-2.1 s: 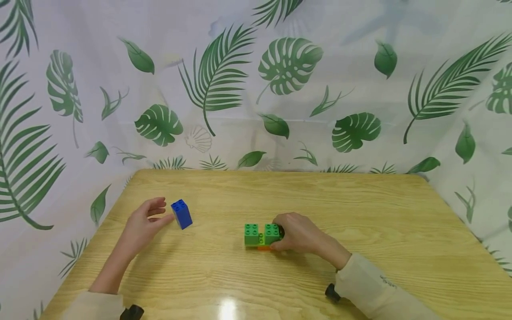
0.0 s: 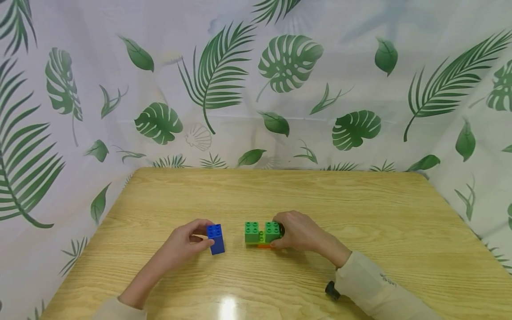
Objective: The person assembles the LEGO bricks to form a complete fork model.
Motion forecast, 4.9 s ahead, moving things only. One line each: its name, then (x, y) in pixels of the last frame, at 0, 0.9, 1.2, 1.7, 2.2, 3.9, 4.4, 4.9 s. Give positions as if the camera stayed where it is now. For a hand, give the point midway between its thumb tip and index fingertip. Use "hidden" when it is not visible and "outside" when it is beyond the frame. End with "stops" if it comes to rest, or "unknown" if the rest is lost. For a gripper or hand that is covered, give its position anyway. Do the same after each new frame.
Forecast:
tall blue LEGO brick: (216, 239) (246, 259) (254, 262) (269, 264) stops
left hand: (230, 227) (258, 245) (266, 248) (279, 252) (282, 252) (272, 225) (274, 229) (274, 228)

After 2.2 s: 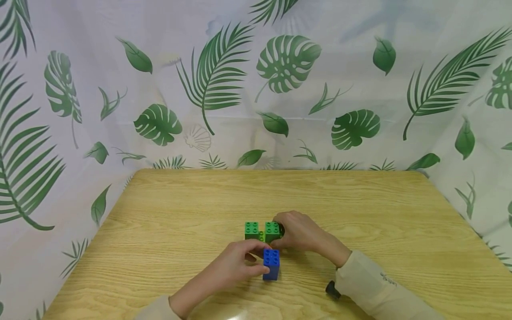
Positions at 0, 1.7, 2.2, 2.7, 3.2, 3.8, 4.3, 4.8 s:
green and orange LEGO fork head: (270, 235) (270, 235) (271, 234) (271, 234) (271, 230) (273, 232) (272, 242) (272, 246)
left hand: (282, 252) (272, 225) (274, 229) (274, 228) (272, 224) (273, 226) (272, 235) (273, 237)
right hand: (284, 234) (284, 232) (283, 232) (291, 231) (292, 226) (294, 230) (293, 238) (293, 240)

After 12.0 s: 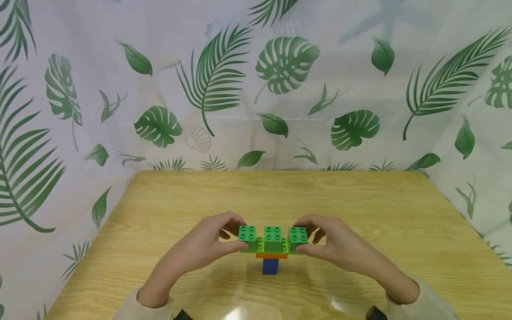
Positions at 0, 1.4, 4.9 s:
tall blue LEGO brick: (270, 265) (271, 246) hidden
green and orange LEGO fork head: (273, 242) (273, 214) hidden
left hand: (260, 230) (261, 198) unknown
right hand: (302, 232) (305, 200) unknown

